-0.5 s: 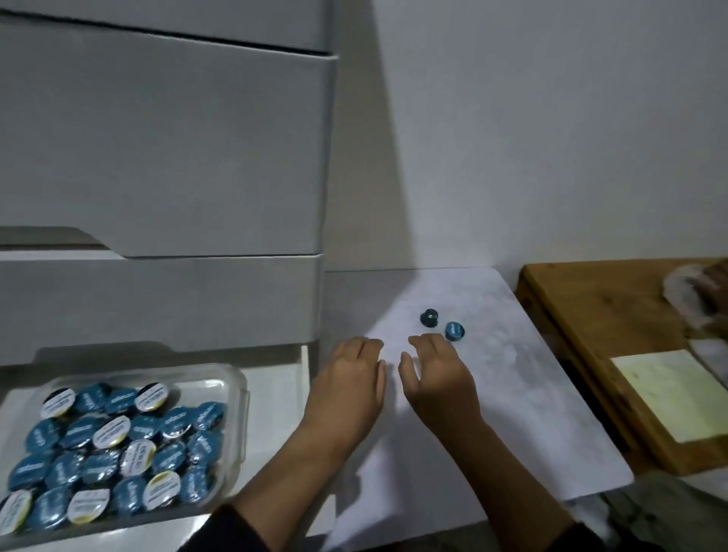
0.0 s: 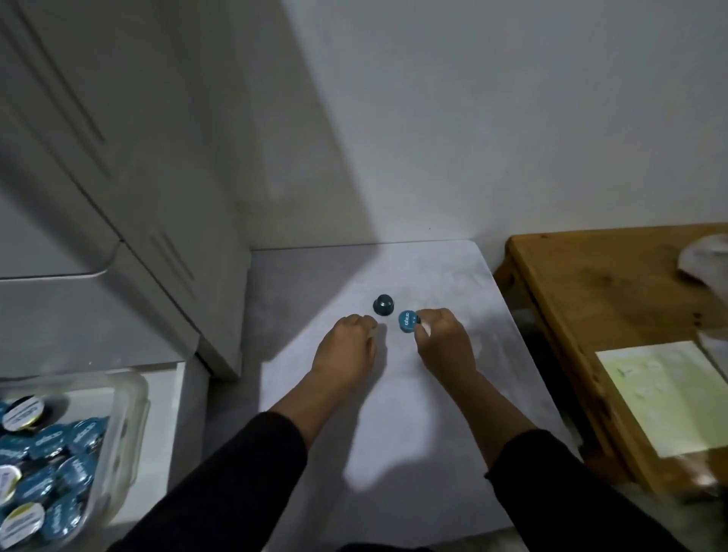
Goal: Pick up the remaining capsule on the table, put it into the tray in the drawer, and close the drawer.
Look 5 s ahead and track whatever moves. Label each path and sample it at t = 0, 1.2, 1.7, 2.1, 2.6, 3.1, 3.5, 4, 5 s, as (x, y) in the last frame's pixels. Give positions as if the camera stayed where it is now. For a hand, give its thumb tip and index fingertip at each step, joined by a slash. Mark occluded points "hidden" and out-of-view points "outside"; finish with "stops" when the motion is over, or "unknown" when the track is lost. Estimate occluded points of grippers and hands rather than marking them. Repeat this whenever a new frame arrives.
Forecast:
dark capsule with white lid: (383, 305) (373, 302) (372, 303) (364, 285) (315, 308) (65, 439) outside (35, 407) (63, 402)
capsule with blue lid: (407, 321) (404, 321) (401, 325) (395, 293) (353, 296) (134, 424) (16, 445) (78, 401) (91, 398)
left hand: (366, 334)/(371, 325) (367, 292)/(373, 290) (363, 300)/(374, 294) (351, 284)/(358, 271) (295, 304)/(306, 290) (31, 436)/(46, 418) outside outside/(24, 388) (27, 390)/(49, 386)
right hand: (424, 340)/(422, 331) (412, 319)/(407, 311) (416, 323)/(405, 317) (410, 295)/(401, 285) (371, 297)/(360, 286) (153, 427)/(127, 417) (34, 448)/outside (89, 402)/(69, 398) (94, 388)/(89, 393)

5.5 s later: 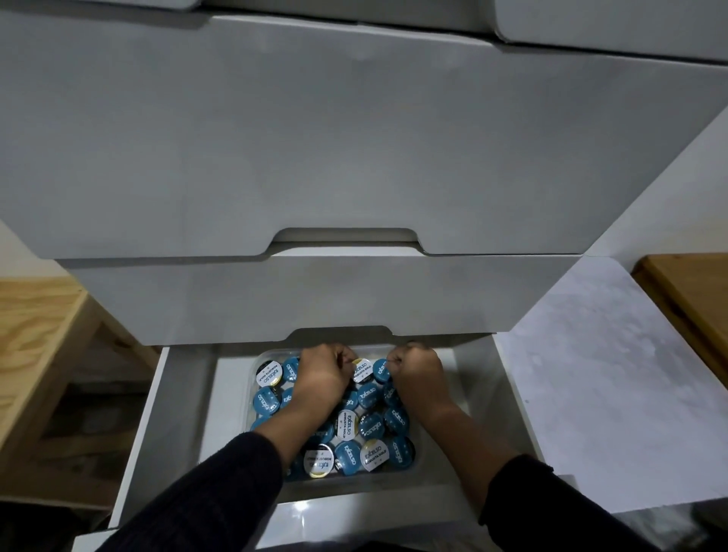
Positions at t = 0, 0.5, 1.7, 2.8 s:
white plastic drawer: (324, 446) (324, 446) (341, 438) (338, 341)
left hand: (350, 360)/(356, 358) (344, 391)/(333, 381) (286, 547)/outside (295, 371)/(203, 367)
right hand: (395, 359)/(394, 371) (375, 397)/(389, 380) (403, 539)/(494, 520) (384, 360)/(450, 346)

